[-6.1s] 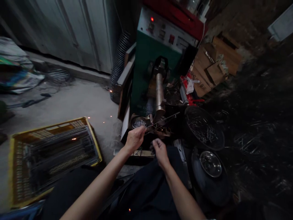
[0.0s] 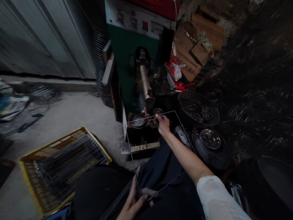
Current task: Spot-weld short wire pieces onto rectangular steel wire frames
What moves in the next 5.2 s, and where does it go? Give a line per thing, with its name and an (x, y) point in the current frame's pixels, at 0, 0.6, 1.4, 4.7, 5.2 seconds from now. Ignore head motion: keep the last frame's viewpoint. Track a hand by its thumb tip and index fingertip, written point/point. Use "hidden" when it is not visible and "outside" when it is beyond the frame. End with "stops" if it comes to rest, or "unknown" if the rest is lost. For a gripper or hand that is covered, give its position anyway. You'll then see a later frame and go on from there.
rectangular steel wire frame: (158, 153) (158, 149) (157, 148) hidden (149, 146)
short straight wire piece: hidden hidden hidden (206, 143) (153, 149)
right hand: (156, 114)/(159, 116) (155, 112)/(158, 114) (155, 110)/(158, 112) (206, 146)/(207, 145) (170, 186)/(156, 156)

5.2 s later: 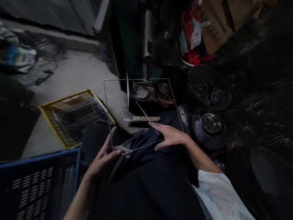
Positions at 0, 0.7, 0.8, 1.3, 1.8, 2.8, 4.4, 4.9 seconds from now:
rectangular steel wire frame: (143, 113) (146, 114) (147, 114) (147, 106) (145, 103) (138, 59) hidden hidden
short straight wire piece: (146, 117) (150, 106) (150, 105) (150, 100) (150, 99) hidden hidden hidden
left hand: (123, 151)/(115, 129) (123, 144)/(117, 127) (123, 143)/(118, 126) (123, 135)/(117, 119) (123, 131)/(116, 117) (117, 79)/(112, 65) unknown
right hand: (157, 149)/(148, 123) (158, 142)/(149, 126) (158, 141)/(149, 125) (157, 134)/(149, 118) (157, 130)/(149, 115) (150, 81)/(150, 73) (201, 120)/(200, 120) (204, 122)/(205, 122)

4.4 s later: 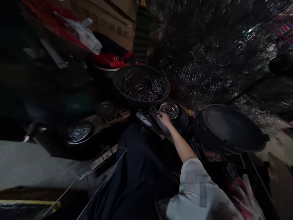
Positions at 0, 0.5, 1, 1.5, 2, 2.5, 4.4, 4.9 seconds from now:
rectangular steel wire frame: hidden hidden (73, 167) (25, 200) outside outside hidden hidden
right hand: (158, 117)/(158, 117) (165, 113)/(166, 113) (147, 113)/(148, 114) (46, 154)/(62, 152) (19, 156)/(41, 152) (19, 147)/(41, 143) (168, 114)/(167, 113) (168, 112)/(169, 112)

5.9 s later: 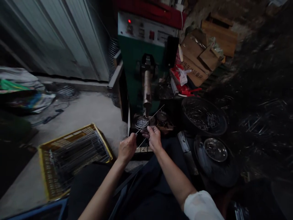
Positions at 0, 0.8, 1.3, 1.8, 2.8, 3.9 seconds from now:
rectangular steel wire frame: (149, 125) (152, 118) (149, 115) (151, 114) (146, 129) hidden
left hand: (135, 137)/(135, 140) (139, 131)/(140, 132) (137, 129)/(139, 130) (138, 127)/(140, 128) (122, 135)/(126, 135) (62, 185)/(62, 187)
right hand: (148, 125)/(149, 128) (148, 120)/(150, 123) (146, 119)/(148, 121) (148, 118)/(149, 121) (137, 167)/(137, 169) (133, 172)/(134, 174)

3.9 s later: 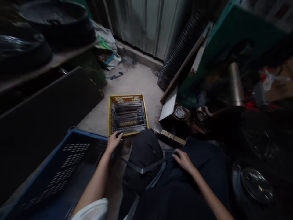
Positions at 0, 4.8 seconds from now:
left hand: (124, 131)/(123, 132) (190, 189)/(174, 156)
right hand: (173, 154)/(172, 155) (227, 184)/(230, 183)

